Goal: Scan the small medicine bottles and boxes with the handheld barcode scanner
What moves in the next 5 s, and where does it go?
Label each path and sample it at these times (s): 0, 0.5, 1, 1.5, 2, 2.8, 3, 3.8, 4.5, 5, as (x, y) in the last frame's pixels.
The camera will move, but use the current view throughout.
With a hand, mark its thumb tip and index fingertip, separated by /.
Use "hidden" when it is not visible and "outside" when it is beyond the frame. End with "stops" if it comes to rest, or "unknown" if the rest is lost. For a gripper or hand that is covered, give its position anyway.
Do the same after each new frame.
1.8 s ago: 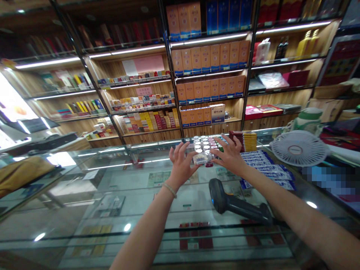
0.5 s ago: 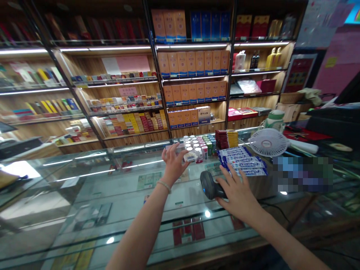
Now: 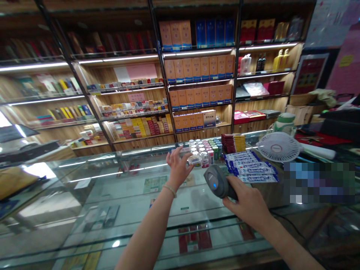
black handheld barcode scanner: (225, 188) (222, 190) (219, 189) (219, 189) (222, 196) stops
small white medicine bottle: (194, 160) (193, 159) (193, 159) (193, 159) (193, 159) (195, 158) (194, 157) (188, 156) (189, 152) (186, 150)
left hand: (193, 163)/(191, 156) (192, 163)/(190, 155) (192, 163)/(190, 155) (193, 163)/(190, 155) (193, 163)/(191, 155) (194, 162)/(189, 155) (194, 162)/(189, 154) (191, 159)/(187, 154) (191, 158)/(191, 154) (181, 157)/(182, 154)
right hand: (228, 195)/(223, 182) (222, 195)/(219, 186) (223, 192)/(218, 183) (218, 194)/(218, 185) (214, 206)/(215, 184) (203, 154)/(205, 155) (202, 153)/(204, 153) (197, 150)/(197, 145) (195, 151)/(198, 148) (187, 151)/(188, 147)

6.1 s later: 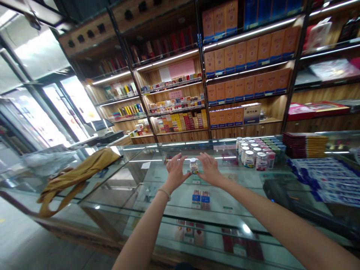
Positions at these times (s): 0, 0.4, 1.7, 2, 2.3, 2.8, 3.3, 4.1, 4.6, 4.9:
small white medicine bottle: (193, 166) (192, 163) (190, 150) (190, 149) (190, 149) (190, 146) stops
left hand: (190, 173)/(187, 158) (188, 168)/(189, 157) (187, 155)/(187, 145) (186, 155)/(187, 145) (186, 155)/(187, 145) (186, 154)/(185, 143) (186, 151)/(185, 141) (218, 138)/(212, 128) (239, 140)/(235, 131) (244, 148)/(243, 139)
right hand: (199, 172)/(197, 158) (197, 167)/(194, 156) (195, 154)/(192, 145) (195, 154)/(192, 144) (195, 154)/(192, 144) (195, 154)/(192, 143) (194, 152)/(192, 142) (234, 143)/(229, 135) (255, 145)/(250, 137) (256, 153)/(252, 143)

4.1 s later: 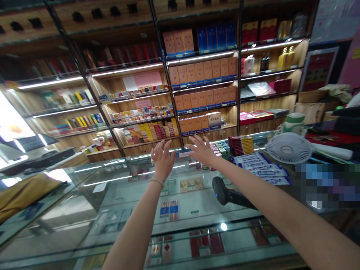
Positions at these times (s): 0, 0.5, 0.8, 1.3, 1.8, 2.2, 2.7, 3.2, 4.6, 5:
left hand: (175, 150)/(169, 141) (192, 150)/(189, 142) (199, 157)/(197, 149) (202, 162)/(200, 153) (203, 164)/(201, 156) (203, 165)/(202, 162) (205, 168)/(202, 165) (209, 174)/(203, 167) (213, 176)/(206, 163) (211, 176)/(205, 169)
right hand: (190, 153)/(186, 146) (206, 153)/(202, 146) (208, 160)/(205, 151) (206, 162)/(203, 152) (206, 164)/(204, 154) (207, 164)/(204, 157) (210, 163)/(206, 162) stops

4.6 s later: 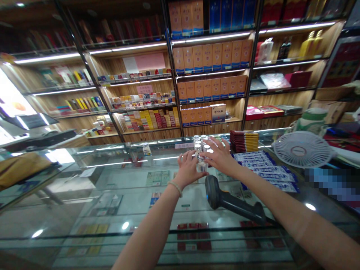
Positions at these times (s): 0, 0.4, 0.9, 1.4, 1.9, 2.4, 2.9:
black handheld barcode scanner: (228, 200) (228, 200) (228, 200) (228, 200) (228, 200) (225, 199) (220, 192)
small white medicine bottle: (201, 164) (202, 163) (197, 158) (197, 156) (200, 156) (201, 157) (198, 155)
left hand: (207, 174)/(201, 158) (205, 173)/(199, 165) (194, 163)/(193, 156) (193, 161)/(192, 152) (200, 162)/(198, 153) (201, 162)/(199, 153) (198, 160)/(195, 151)
right hand: (205, 160)/(201, 155) (205, 159)/(202, 155) (207, 156)/(207, 151) (209, 154)/(208, 149) (218, 167)/(218, 152) (218, 204)/(222, 188) (225, 199)/(220, 185)

